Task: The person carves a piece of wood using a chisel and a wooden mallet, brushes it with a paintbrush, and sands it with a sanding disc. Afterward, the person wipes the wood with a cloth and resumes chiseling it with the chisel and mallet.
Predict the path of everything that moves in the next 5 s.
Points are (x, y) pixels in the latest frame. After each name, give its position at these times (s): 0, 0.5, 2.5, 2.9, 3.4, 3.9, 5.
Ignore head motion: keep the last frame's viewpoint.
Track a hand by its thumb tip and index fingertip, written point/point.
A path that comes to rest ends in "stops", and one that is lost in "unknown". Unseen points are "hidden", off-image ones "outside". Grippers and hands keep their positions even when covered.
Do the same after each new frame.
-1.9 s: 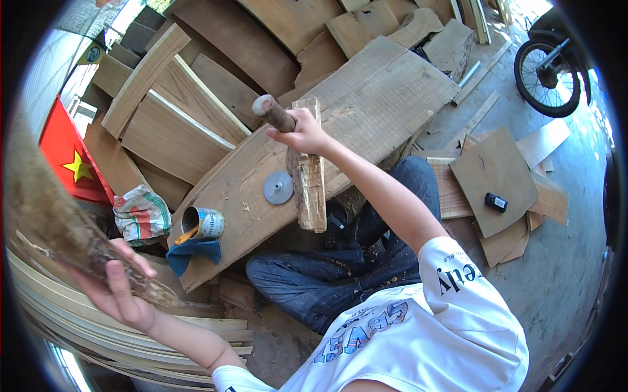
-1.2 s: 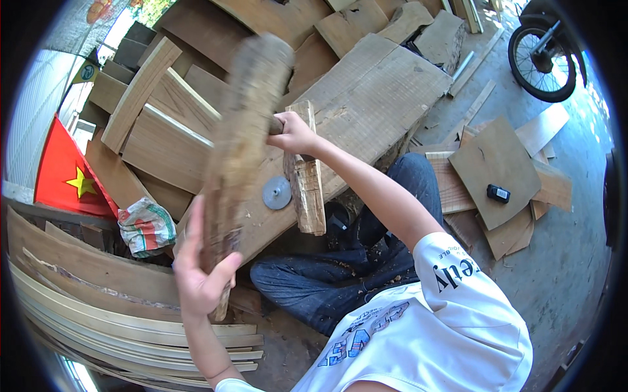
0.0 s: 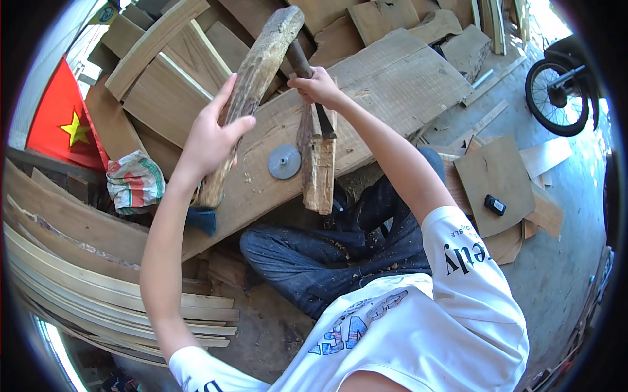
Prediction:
rough wooden club mallet: (250, 93) (223, 67) (243, 65) (224, 61) (228, 75) (260, 189) (262, 202)
wooden-handled chisel: (312, 88) (333, 97) (324, 104) (325, 105) (318, 113) (314, 92) (306, 91)
left hand: (246, 114)/(232, 73) (234, 80)/(214, 52) (251, 69)/(238, 54) (246, 52)/(238, 36) (237, 70)/(230, 53) (270, 229)/(271, 225) (289, 220)/(269, 216)
right hand: (290, 83)/(301, 87) (315, 79)/(324, 83) (308, 95)/(308, 100) (310, 98)/(310, 102) (305, 104)/(307, 107) (303, 84)/(305, 89) (292, 106)/(303, 103)

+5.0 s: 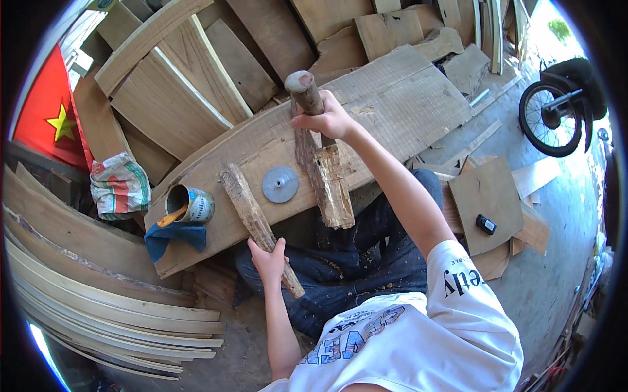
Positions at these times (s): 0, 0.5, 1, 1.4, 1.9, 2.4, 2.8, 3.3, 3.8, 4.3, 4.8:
rough wooden club mallet: (257, 225) (253, 229) (27, 223) (87, 175) (248, 175) (130, 173) (251, 208) (242, 203) (244, 216) stops
wooden-handled chisel: (314, 110) (323, 102) (319, 101) (319, 104) (325, 102) (322, 109) (326, 121) stops
left hand: (281, 239)/(259, 234) (271, 250)/(260, 244) unknown
right hand: (293, 123)/(305, 120) (298, 117)/(307, 116) (288, 111)/(297, 109) (293, 115)/(301, 115) (291, 112)/(300, 113) (300, 120)/(302, 99) (397, 181)/(406, 162) (394, 203)/(392, 196) (197, 328)/(182, 370) (234, 330)/(216, 377) (247, 340)/(250, 360)

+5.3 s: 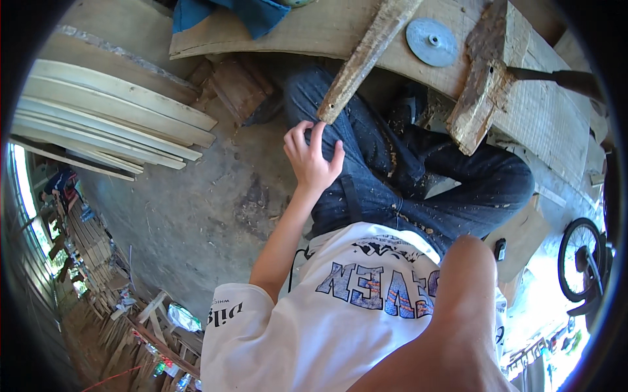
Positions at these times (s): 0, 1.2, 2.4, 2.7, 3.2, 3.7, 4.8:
wooden-handled chisel: (561, 78) (561, 78) (562, 52) (553, 37) (537, 25) (563, 52) (563, 57)
left hand: (338, 144)/(323, 124) (311, 126)/(302, 112) unknown

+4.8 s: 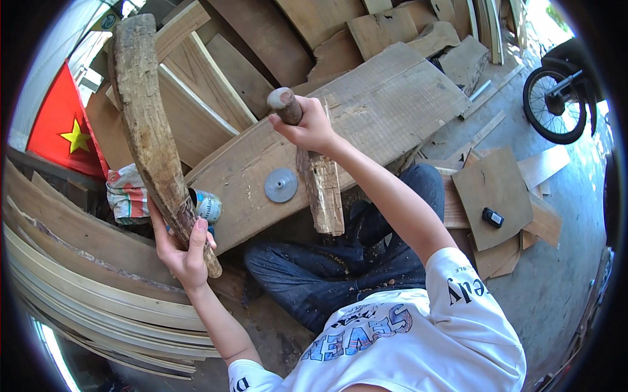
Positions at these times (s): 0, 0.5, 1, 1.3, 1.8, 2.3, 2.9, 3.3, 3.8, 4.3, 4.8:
rough wooden club mallet: (152, 142) (173, 136) (179, 141) (182, 142) (191, 139) (200, 143) (202, 147) (95, 144) (179, 128) (201, 134) (219, 147)
wooden-handled chisel: (296, 120) (292, 125) (286, 128) (287, 128) (283, 126) (283, 130) (285, 125) (289, 115) (283, 120) (282, 117) (277, 124)
left hand: (199, 220)/(153, 192) (210, 221)/(164, 189) (216, 220)/(169, 190) (218, 220)/(173, 190) (223, 221)/(176, 188) (228, 226)/(183, 191) (230, 224)/(188, 189) (140, 210)/(123, 171) (177, 217)/(168, 188) (201, 190)/(196, 188) (224, 216)/(218, 204)
right hand: (271, 119)/(281, 118) (267, 126)/(274, 124) (262, 131)/(265, 126) (264, 131)/(267, 126) (260, 132)/(261, 124) (264, 136)/(267, 127) (266, 127)/(266, 121) (264, 116)/(267, 110) (264, 123)/(267, 115) (263, 118)/(268, 112) (258, 129)/(262, 120)

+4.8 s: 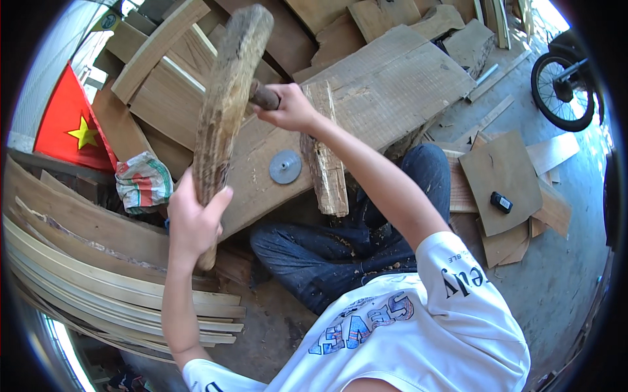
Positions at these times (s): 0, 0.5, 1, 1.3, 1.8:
rough wooden club mallet: (221, 127) (198, 136) (158, 119) (125, 142) (190, 129)
wooden-handled chisel: (280, 106) (288, 103) (294, 99) (312, 90) (299, 95)
left hand: (225, 192)/(220, 182) (205, 177)/(199, 168) (188, 165)/(186, 151) (132, 181)/(144, 162) (193, 178)/(188, 167)
right hand: (260, 111)/(264, 102) (263, 102)/(270, 97) (267, 97)/(281, 96) (279, 84)/(289, 86) (270, 95)/(280, 95)

